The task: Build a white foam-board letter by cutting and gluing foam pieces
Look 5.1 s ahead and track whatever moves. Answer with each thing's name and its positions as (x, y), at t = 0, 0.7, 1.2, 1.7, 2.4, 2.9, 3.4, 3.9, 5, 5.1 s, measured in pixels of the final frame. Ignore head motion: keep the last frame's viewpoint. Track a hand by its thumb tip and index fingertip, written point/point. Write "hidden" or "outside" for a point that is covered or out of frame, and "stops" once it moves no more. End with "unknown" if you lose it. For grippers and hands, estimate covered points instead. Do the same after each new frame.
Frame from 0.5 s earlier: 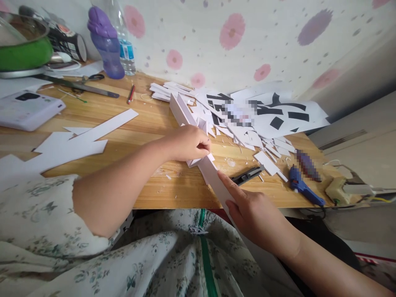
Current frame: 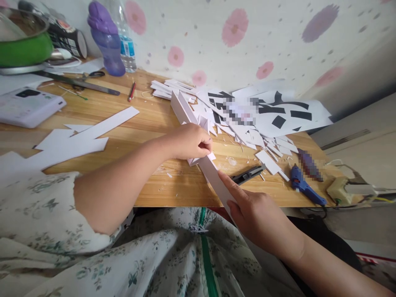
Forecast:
long white foam-board strip: (247, 239) (247, 240) (245, 240) (241, 228) (239, 226) (281, 221) (260, 118) (262, 137) (269, 140) (269, 140)
black utility knife: (248, 174) (248, 174) (248, 174) (248, 174) (248, 174) (248, 174) (248, 174) (248, 174) (259, 200) (243, 193)
left hand: (205, 150)/(208, 156) (203, 150)/(207, 156) (204, 150)/(206, 156) (204, 151)/(207, 156) (206, 151)/(207, 157) (207, 147)/(210, 152) (204, 146)/(198, 147) (205, 150)/(201, 154) (203, 152)/(196, 156) (203, 152)/(198, 156)
right hand: (234, 200)/(220, 172) (235, 198)/(220, 172) (234, 201)/(219, 172) (235, 201)/(219, 173) (233, 203)/(219, 174) (267, 178)/(260, 153) (266, 122)/(252, 106) (235, 129)/(231, 124) (240, 196)/(240, 173) (238, 201)/(244, 170)

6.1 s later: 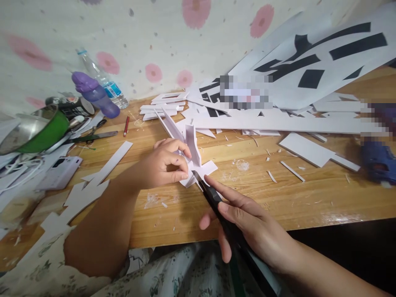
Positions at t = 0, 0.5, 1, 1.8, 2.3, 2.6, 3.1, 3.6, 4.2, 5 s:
black utility knife: (235, 235) (237, 234) (235, 233) (235, 232) (235, 233) (236, 235) (236, 235) (235, 235) (231, 238) (279, 186)
right hand: (217, 200)/(204, 177) (216, 200)/(201, 185) (214, 204)/(200, 185) (213, 204)/(200, 187) (213, 201)/(200, 186) (213, 203)/(201, 189) (211, 203)/(201, 189) (211, 204)/(201, 188) (208, 208)/(201, 188) (242, 176)/(235, 166)

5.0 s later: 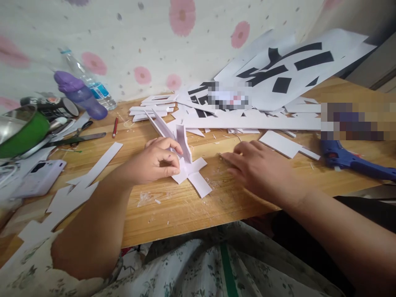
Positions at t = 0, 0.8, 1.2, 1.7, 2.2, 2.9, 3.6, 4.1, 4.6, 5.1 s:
black utility knife: (260, 175) (260, 178) (260, 178) (260, 178) (260, 178) (260, 178) (260, 178) (260, 178) (256, 175) (236, 200)
small white foam scrap: hidden hidden (286, 220) outside outside hidden hidden hidden hidden hidden
left hand: (179, 168)/(177, 174) (179, 168)/(175, 174) (180, 164)/(174, 170) outside/(277, 284) outside (129, 266)/(137, 259) unknown
right hand: (229, 169)/(222, 161) (205, 169)/(204, 172) (294, 219)/(292, 230) outside outside (237, 229)/(242, 231) (348, 269)/(345, 274) (382, 258)/(347, 243) (261, 190)/(255, 170) (230, 200)/(217, 169)

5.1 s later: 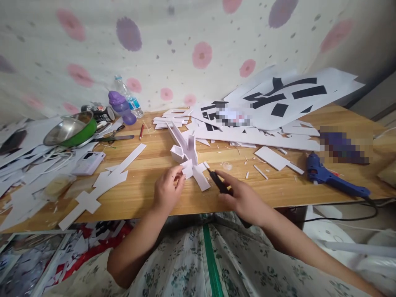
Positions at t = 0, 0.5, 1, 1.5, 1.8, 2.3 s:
black utility knife: (228, 195) (216, 195) (219, 202) (214, 206) stops
right hand: (222, 193)/(216, 171) (215, 189)/(205, 177) (206, 187)/(200, 175) (202, 188)/(194, 178) stops

